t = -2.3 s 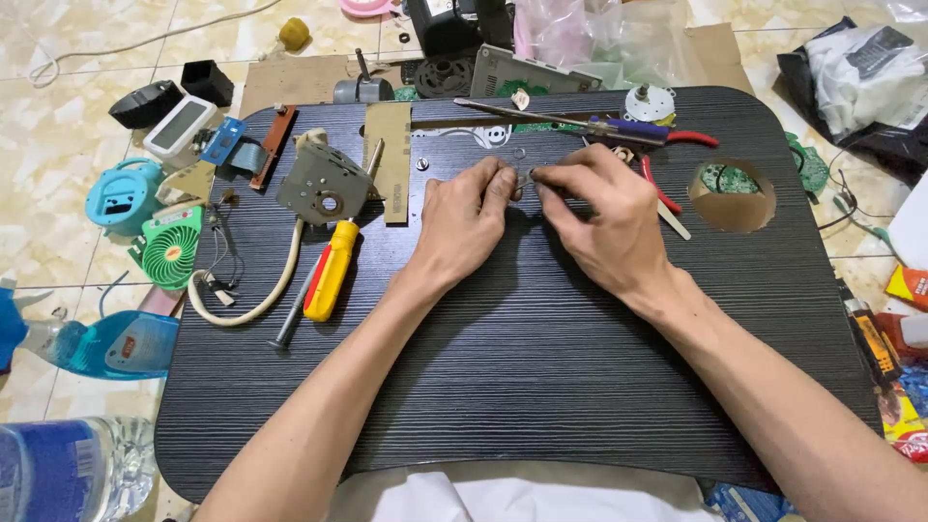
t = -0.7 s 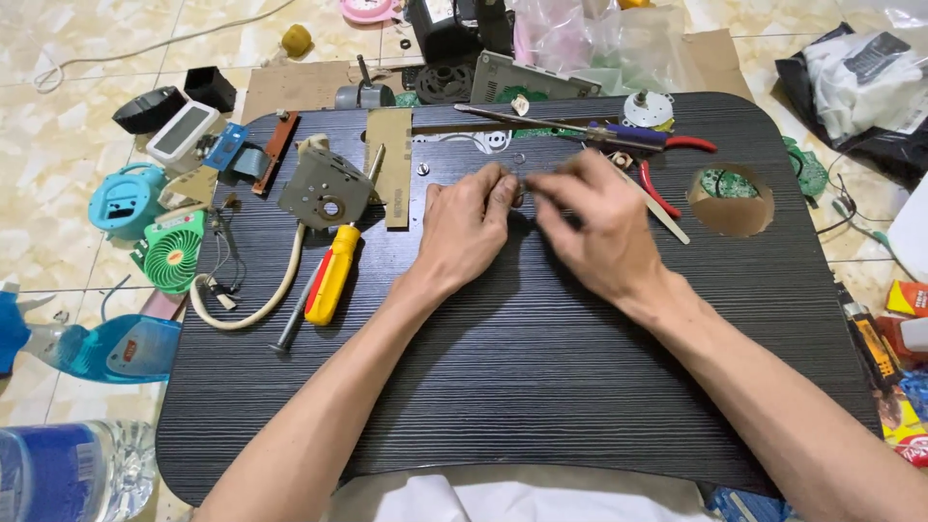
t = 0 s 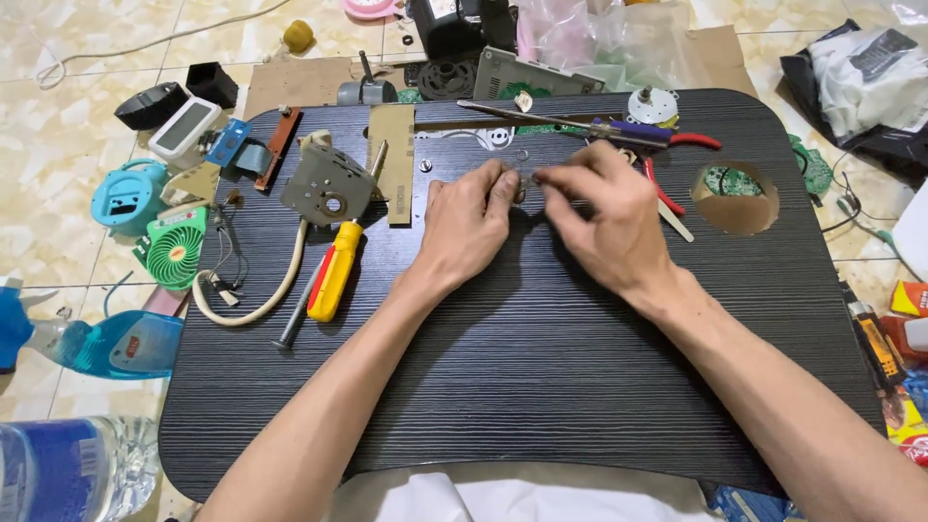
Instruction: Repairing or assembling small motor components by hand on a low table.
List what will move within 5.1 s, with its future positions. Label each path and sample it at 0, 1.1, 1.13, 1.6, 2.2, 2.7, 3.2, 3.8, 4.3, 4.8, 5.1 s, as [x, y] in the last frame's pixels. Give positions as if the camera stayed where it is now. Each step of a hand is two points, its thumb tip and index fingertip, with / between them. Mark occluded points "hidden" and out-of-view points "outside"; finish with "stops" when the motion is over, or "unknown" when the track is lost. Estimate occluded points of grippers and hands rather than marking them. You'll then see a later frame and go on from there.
small gray metal linkage arm: [521, 186] [520, 185] [521, 182] [519, 187] [520, 186] [522, 186] [524, 178] [502, 172] [496, 181] stops
left hand: [508, 179]/[518, 198] [506, 175]/[518, 199] [506, 176]/[517, 200] [502, 177]/[518, 199] [502, 176]/[516, 200] [505, 178]/[515, 200] [503, 171]/[517, 197] [504, 156]/[504, 156] [485, 136]/[482, 146] [479, 132]/[482, 135] [478, 134]/[483, 136]
right hand: [547, 185]/[537, 177] [542, 199]/[531, 189] [545, 195]/[533, 185] [547, 189]/[536, 179] [547, 189]/[535, 181] [539, 195]/[532, 185] [558, 169]/[543, 159] [536, 192]/[529, 183] [519, 213]/[514, 204] [526, 204]/[520, 193] [523, 217]/[514, 205]

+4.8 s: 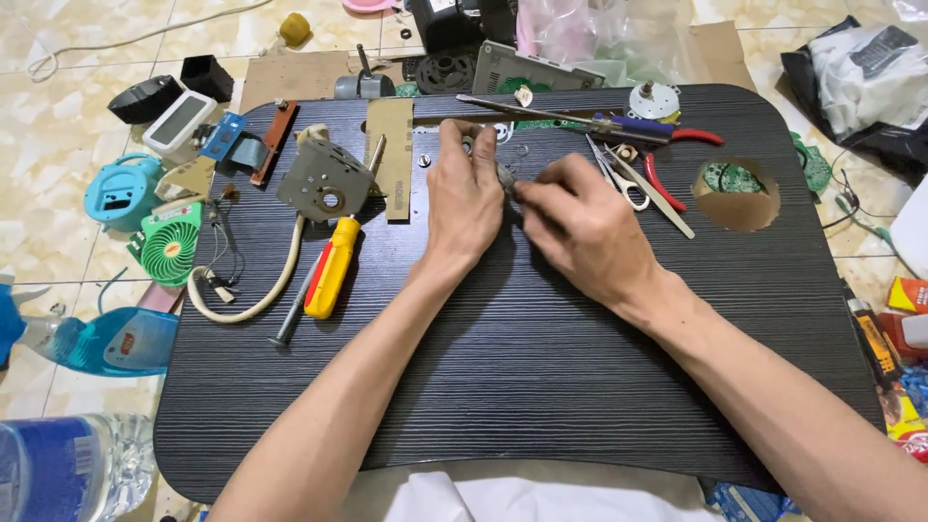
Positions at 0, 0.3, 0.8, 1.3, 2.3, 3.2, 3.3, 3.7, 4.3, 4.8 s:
left hand: [481, 128]/[484, 132] [480, 131]/[485, 132] [479, 132]/[484, 134] [469, 133]/[476, 136] [475, 136]/[476, 138] [472, 134]/[476, 138] [473, 134]/[476, 139] [469, 135]/[473, 140] [495, 138]/[494, 142] [503, 137]/[499, 138]
right hand: [528, 201]/[522, 190] [524, 215]/[516, 202] [533, 194]/[526, 178] [526, 200]/[517, 187] [517, 212]/[506, 197] [523, 197]/[515, 185] [515, 213]/[505, 202] [524, 201]/[513, 187] [523, 191]/[510, 178] [551, 170]/[544, 157]

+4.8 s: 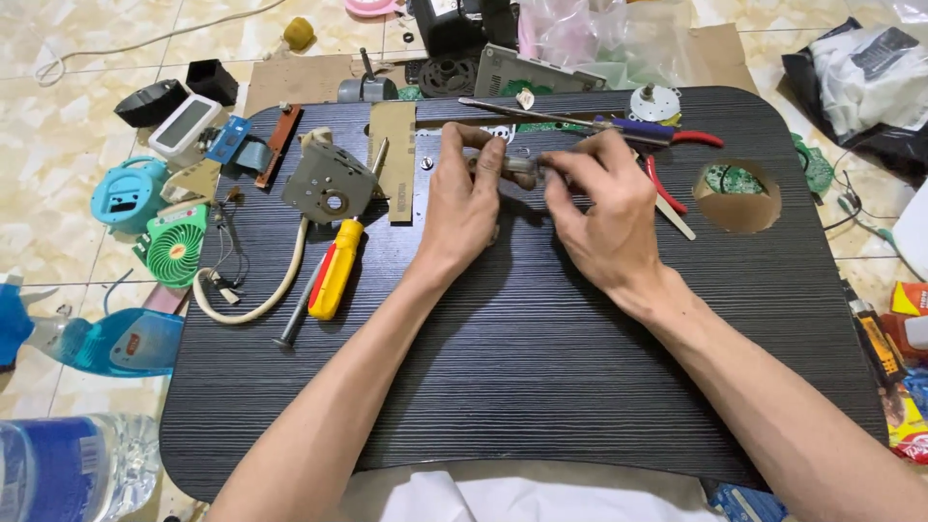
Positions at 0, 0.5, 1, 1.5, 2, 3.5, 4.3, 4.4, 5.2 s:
small gray metal linkage arm: [515, 168] [526, 156] [529, 164] [528, 170] [527, 171] [529, 170] [535, 167] [536, 168] [533, 175]
left hand: [503, 137]/[498, 138] [524, 173]/[540, 156] [522, 182]/[532, 182] [525, 187]/[535, 185] stops
right hand: [550, 170]/[543, 157] [550, 160]/[544, 149] [550, 163]/[549, 157] [546, 171]/[544, 163] [542, 178]/[532, 170] [555, 170]/[538, 159] [562, 165]/[553, 146] [569, 165]/[561, 146] [551, 171]/[550, 162]

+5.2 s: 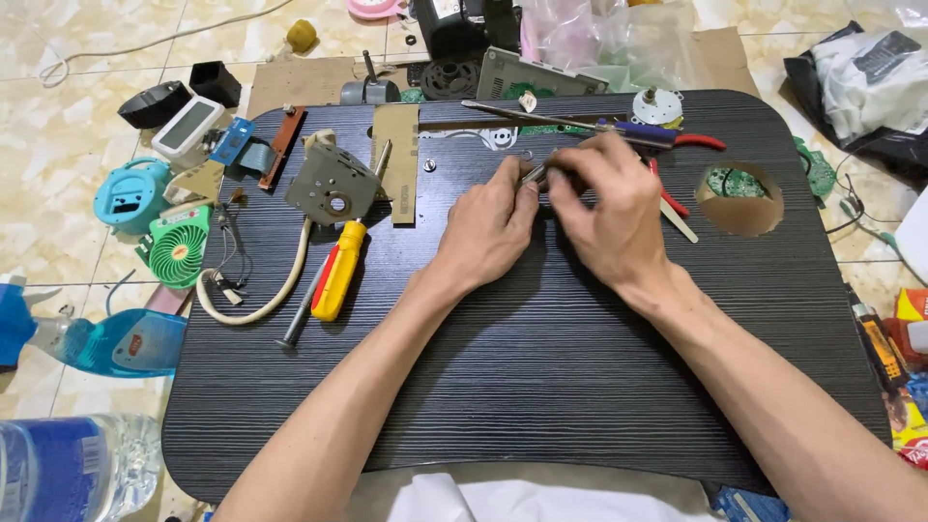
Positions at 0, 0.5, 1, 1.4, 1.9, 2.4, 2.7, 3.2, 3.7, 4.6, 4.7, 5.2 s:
left hand: [524, 190]/[534, 183] [523, 188]/[533, 185] [530, 189]/[538, 184] [529, 189]/[539, 185] [529, 188]/[538, 189] [525, 184]/[534, 182] [525, 183]/[539, 186] [516, 191]/[544, 179] [513, 191]/[549, 170] [515, 193]/[549, 166] stops
right hand: [552, 170]/[551, 161] [542, 180]/[537, 171] [546, 169]/[545, 163] [543, 174]/[541, 169] [558, 162]/[554, 156] [543, 176]/[538, 169] [554, 168]/[553, 162] [545, 184]/[541, 172] [532, 196]/[525, 184] [539, 192]/[534, 179] [545, 183]/[536, 170] [531, 201]/[526, 186]

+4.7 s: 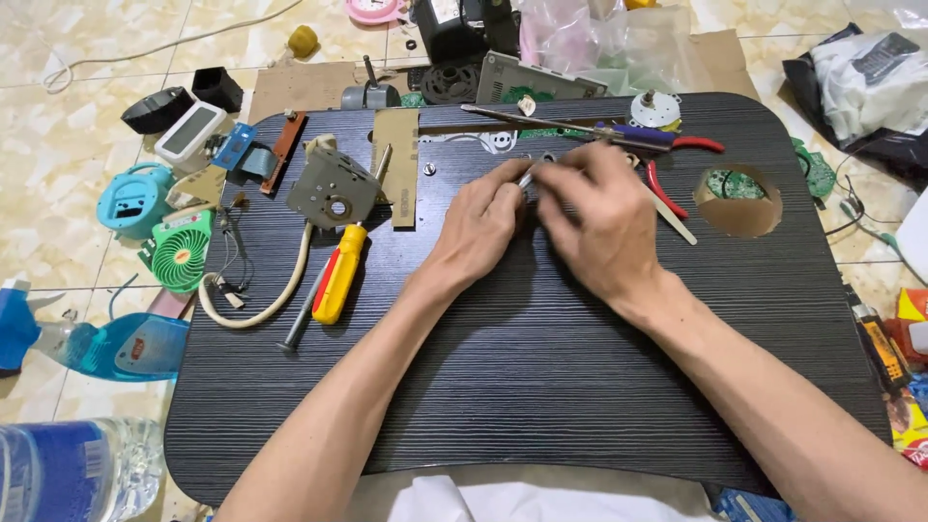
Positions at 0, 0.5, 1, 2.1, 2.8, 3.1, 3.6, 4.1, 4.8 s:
right hand: [544, 186]/[535, 173] [530, 205]/[524, 190] [554, 179]/[542, 169] [537, 183]/[532, 170] [548, 181]/[538, 172] [548, 184]/[534, 174] [553, 180]/[538, 167] [536, 194]/[524, 177] [565, 163]/[553, 150]

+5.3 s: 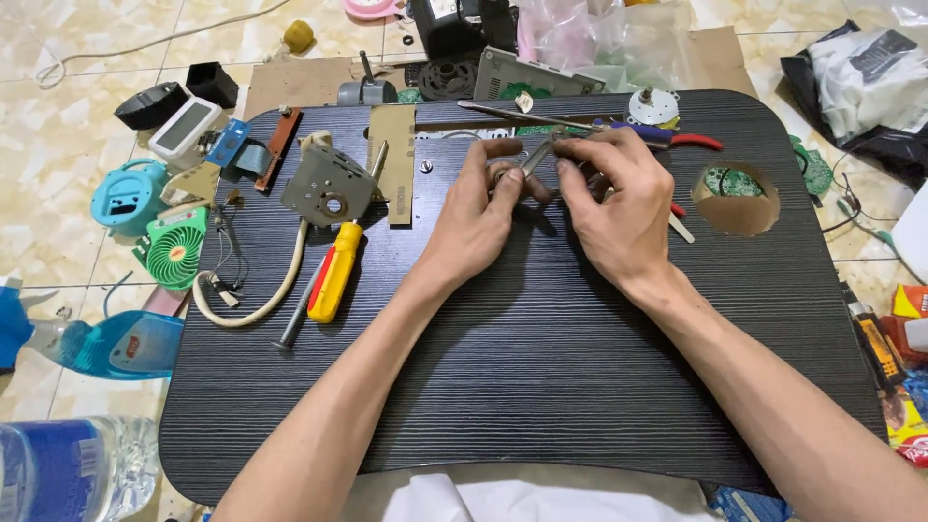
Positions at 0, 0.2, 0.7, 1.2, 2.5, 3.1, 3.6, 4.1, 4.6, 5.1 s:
right hand: [562, 164]/[555, 148] [550, 168]/[542, 157] [557, 163]/[543, 154] [548, 172]/[534, 157] [555, 163]/[540, 149] [547, 181]/[530, 163] [561, 167]/[545, 152] [561, 172]/[549, 158] [545, 185]/[535, 173] [537, 186]/[524, 173]

